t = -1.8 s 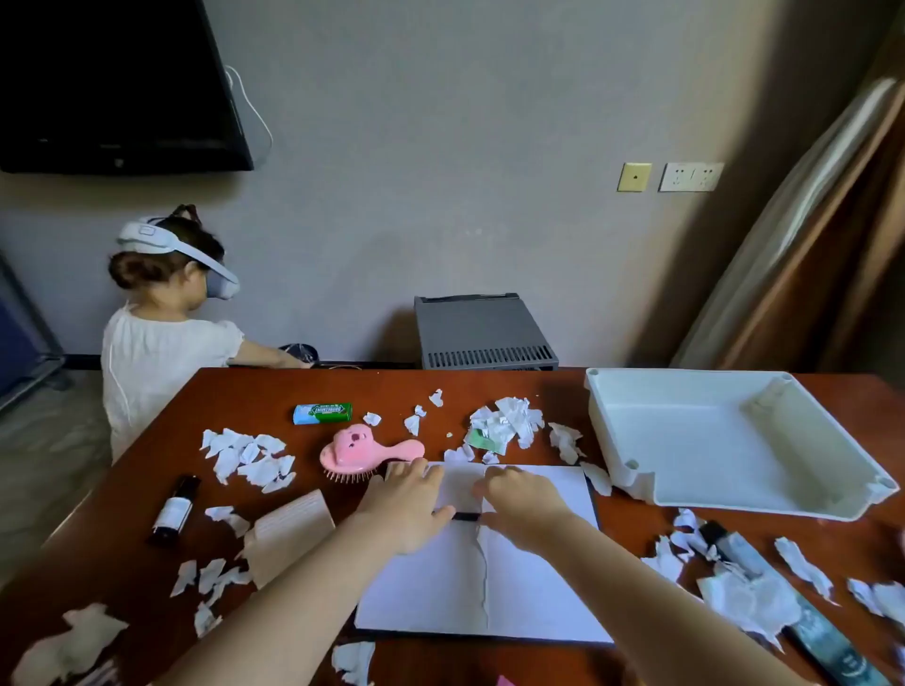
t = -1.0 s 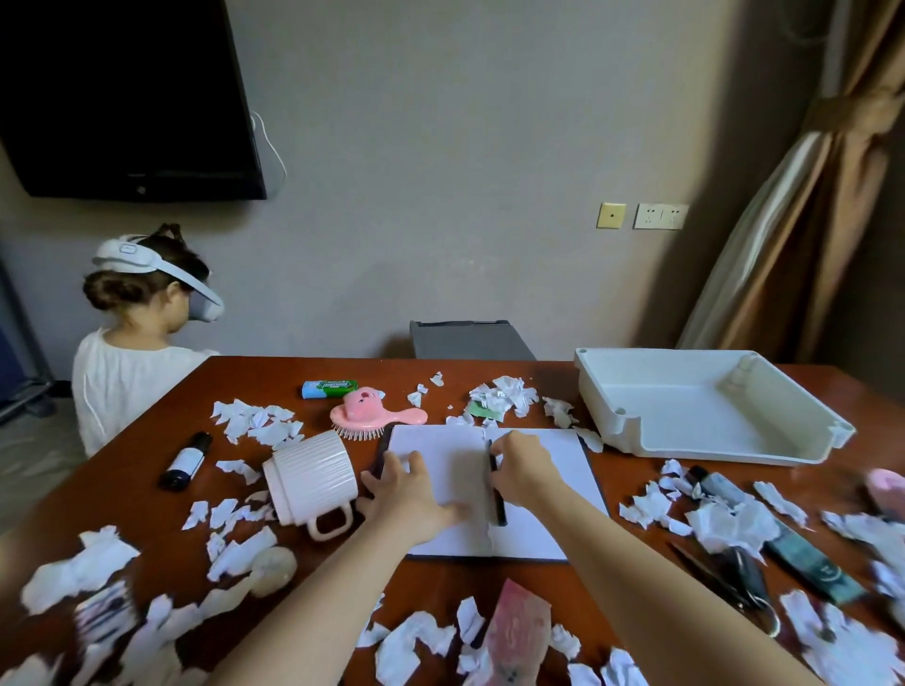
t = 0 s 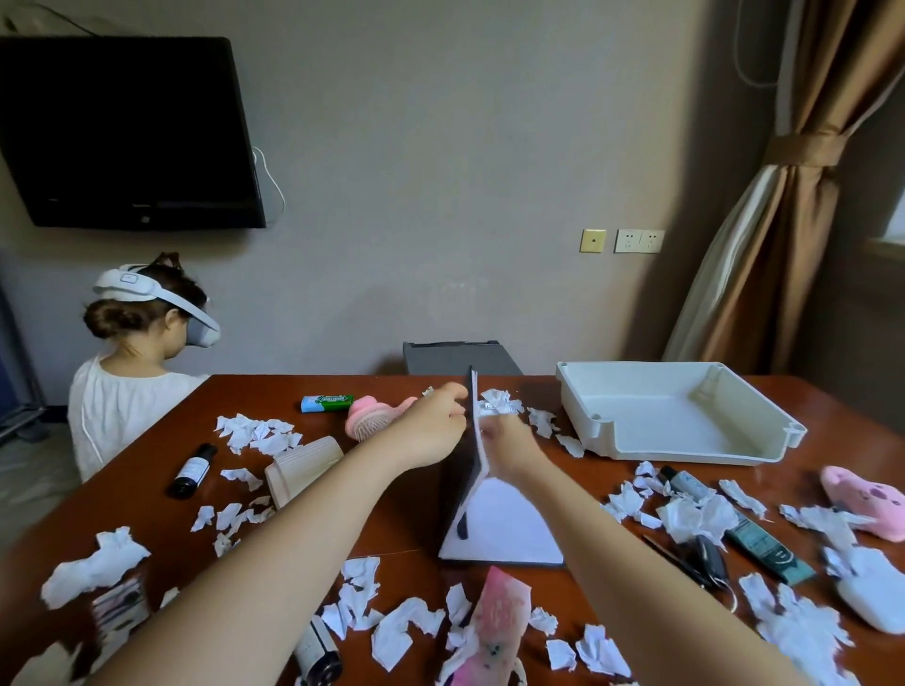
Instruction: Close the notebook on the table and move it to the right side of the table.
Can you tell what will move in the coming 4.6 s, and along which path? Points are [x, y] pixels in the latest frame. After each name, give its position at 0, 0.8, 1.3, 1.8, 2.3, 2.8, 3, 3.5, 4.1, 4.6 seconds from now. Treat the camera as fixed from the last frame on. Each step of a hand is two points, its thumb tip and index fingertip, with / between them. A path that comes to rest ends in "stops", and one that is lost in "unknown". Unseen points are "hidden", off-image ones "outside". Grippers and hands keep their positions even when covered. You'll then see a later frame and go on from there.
black notebook: [488, 495] [498, 490] [499, 484] [599, 425] [865, 531] outside outside outside outside [898, 478]
left hand: [454, 414]/[465, 394] [504, 522]/[467, 458] [502, 512]/[460, 433] [631, 456]/[568, 361] outside/[849, 463] outside outside outside outside outside
right hand: [478, 443]/[465, 452] [509, 512]/[527, 482] [509, 508]/[523, 485] [628, 439]/[650, 410] outside outside outside outside outside outside

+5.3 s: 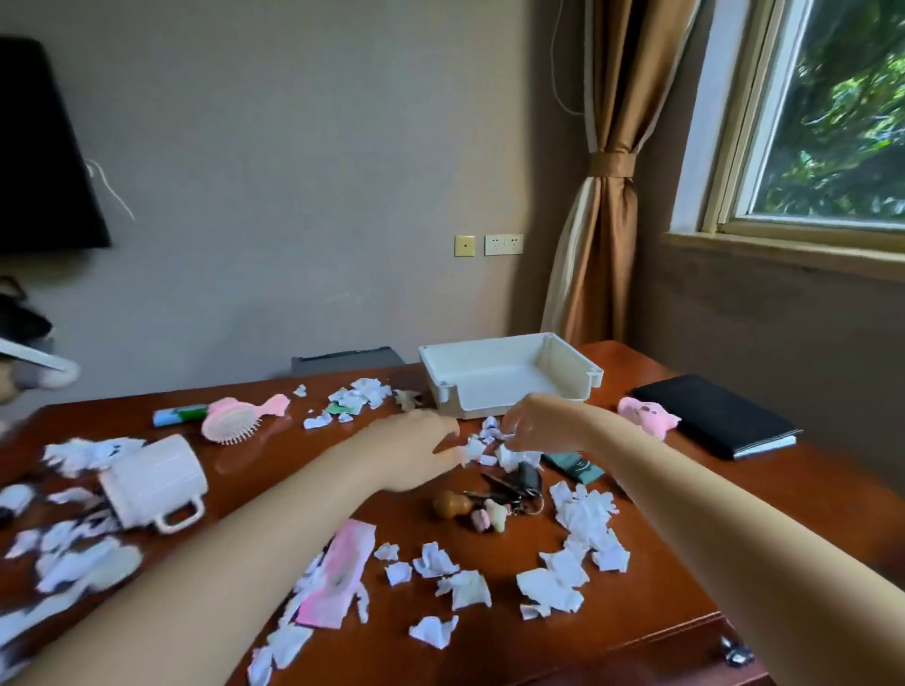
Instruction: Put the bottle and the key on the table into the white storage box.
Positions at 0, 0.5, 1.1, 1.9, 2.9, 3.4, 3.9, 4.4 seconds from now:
pale pink ribbed mug: [153, 482] [153, 482] [178, 484] [202, 488] [242, 491] [184, 493] outside outside
left hand: [468, 447]/[459, 435] [232, 466]/[234, 416] [153, 478]/[137, 463] [172, 510]/[169, 447] [250, 482]/[240, 416] [197, 488]/[181, 445] outside outside
right hand: [503, 439]/[499, 431] [312, 471]/[321, 466] [185, 477]/[200, 475] [193, 470]/[196, 466] [259, 432]/[266, 450] [211, 435]/[209, 445] outside outside

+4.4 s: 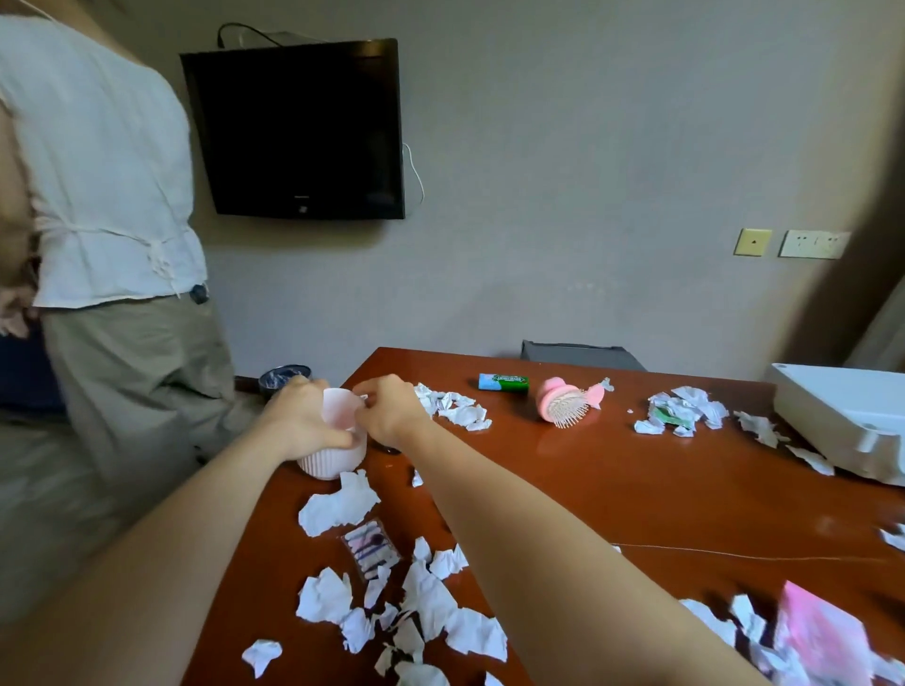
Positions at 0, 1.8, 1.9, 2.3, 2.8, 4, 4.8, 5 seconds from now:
pale pink ribbed mug: [334, 436] [359, 433] [359, 433] [359, 433] [359, 433] hidden hidden hidden
dark bottle with white label: hidden [595, 614] [605, 601] [703, 505] [828, 433] outside outside outside
small clear printed packet: [372, 547] hidden [398, 542] [569, 486] [782, 439] [890, 408] hidden hidden
right hand: [363, 410]/[355, 395] [544, 581]/[529, 542] [554, 562]/[541, 532] [656, 453]/[634, 438] [787, 388]/[765, 383] [902, 398]/[897, 389] outside outside

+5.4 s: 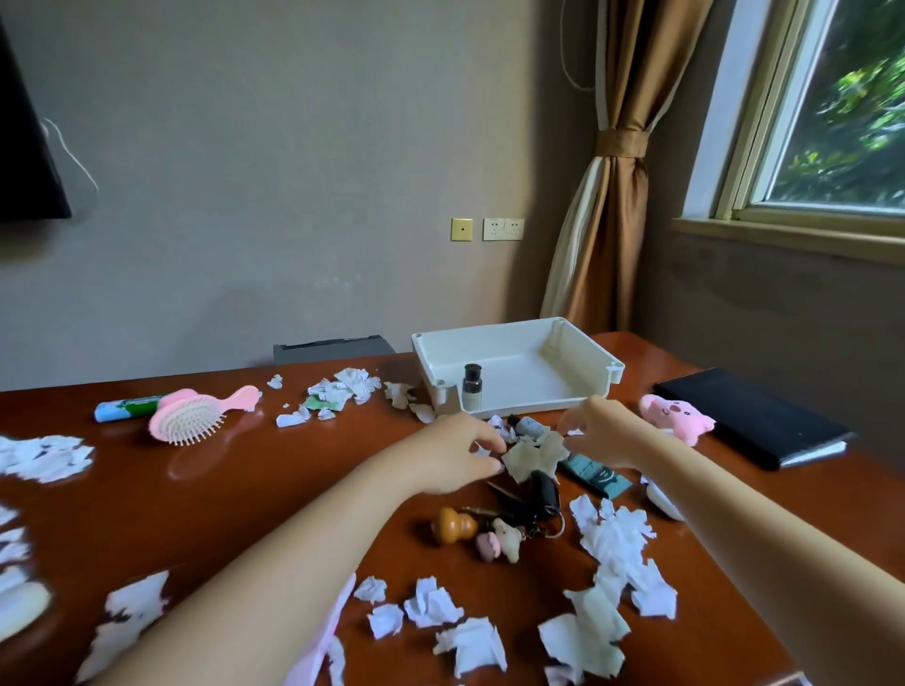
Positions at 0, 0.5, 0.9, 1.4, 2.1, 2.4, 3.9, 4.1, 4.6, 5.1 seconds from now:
bunch of keys with charms: [505, 516] [505, 516] [537, 502] [486, 487] [476, 487] [477, 402] [451, 375] [451, 375] stops
green cream tube: [580, 464] [544, 436] [547, 434] [561, 437] [554, 425] [562, 363] [479, 371] [477, 371] [490, 377] [490, 377]
left hand: [501, 457]/[511, 448] [546, 511]/[543, 461] [550, 508]/[566, 493] [500, 462]/[507, 465] [470, 428]/[478, 434] [462, 349]/[463, 362] [424, 365]/[440, 371] [426, 366]/[441, 368] [442, 345]/[445, 353] [515, 371]/[520, 369]
right hand: [563, 437]/[553, 431] [568, 458]/[561, 459] [567, 457]/[567, 424] [580, 453]/[583, 428] [559, 445]/[575, 427] [559, 380]/[567, 366] [492, 386]/[487, 376] [492, 386]/[484, 378] [498, 356]/[494, 354] [594, 392]/[579, 390]

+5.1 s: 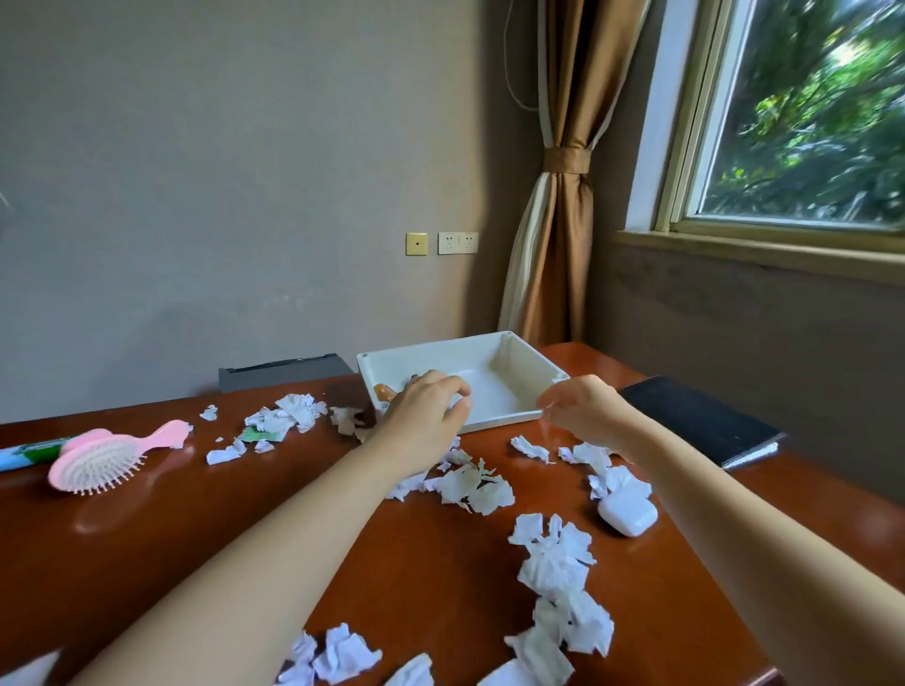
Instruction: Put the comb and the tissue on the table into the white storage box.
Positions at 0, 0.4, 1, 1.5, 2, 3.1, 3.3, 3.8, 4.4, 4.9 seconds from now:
white earbud case: [626, 513] [626, 513] [626, 513] [606, 497] [601, 490] [489, 407] [490, 408] [484, 413] stops
pink cartoon-face comb: [624, 430] [624, 430] [624, 430] [629, 430] [639, 425] [517, 372] [505, 381] [508, 397] stops
left hand: [464, 392]/[470, 389] [582, 503]/[574, 477] [639, 514]/[640, 472] [626, 502]/[600, 470] [613, 497]/[594, 467] [497, 402]/[480, 398] [485, 402]/[476, 399] [492, 385]/[481, 385] [409, 462]/[403, 450] [245, 685]/[239, 593]
right hand: [546, 409]/[532, 407] [642, 468]/[626, 454] [628, 443]/[630, 410] [624, 444]/[631, 427] [636, 441]/[649, 396] [512, 365]/[525, 384] [505, 379]/[518, 391] [509, 379]/[516, 371] [457, 444]/[450, 433] [287, 640]/[302, 629]

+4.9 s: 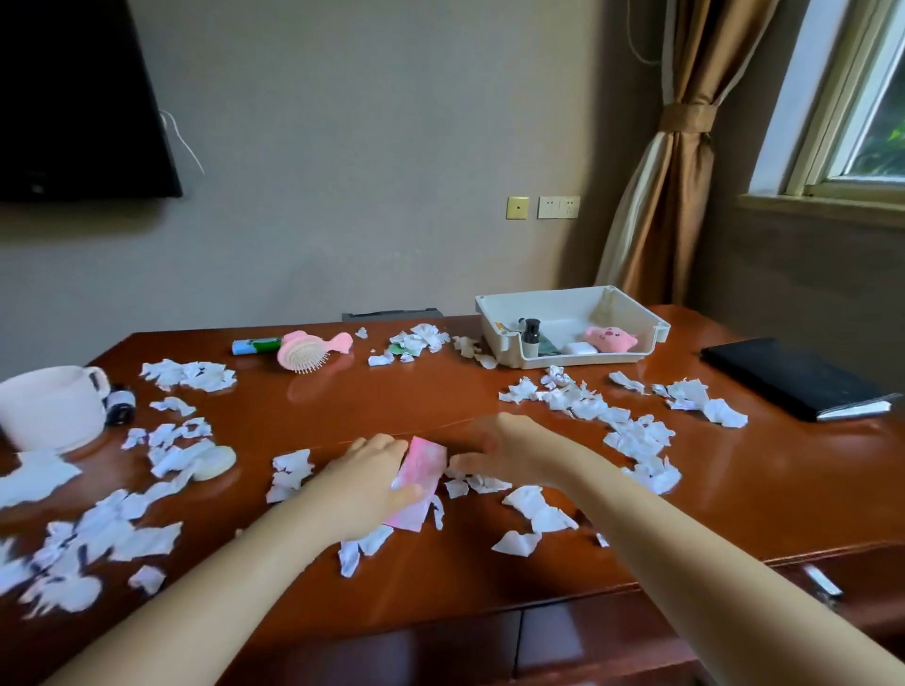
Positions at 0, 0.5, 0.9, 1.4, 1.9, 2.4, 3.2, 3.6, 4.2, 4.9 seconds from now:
pink tissue pack: [416, 482] [410, 469] [405, 429] [417, 422] [464, 390] [553, 324] [578, 302] [571, 326] stops
small round white case: [212, 461] [212, 461] [213, 461] [214, 460] [298, 416] [454, 328] [549, 306] [552, 328] stops
left hand: [423, 479]/[410, 434] [393, 471]/[387, 439] [306, 442]/[286, 404] [231, 455]/[200, 435] [319, 421]/[305, 402] [468, 336]/[462, 317] [552, 320]/[550, 306] [559, 338]/[555, 331] [566, 316]/[558, 309] [427, 324]/[432, 318]
right hand: [450, 457]/[455, 458] [396, 458]/[418, 436] [393, 423]/[398, 366] [408, 410]/[417, 360] [460, 378]/[463, 335] [556, 309]/[565, 287] [585, 304]/[583, 289] [567, 328]/[569, 312] [576, 314]/[576, 308] [462, 322]/[452, 325]

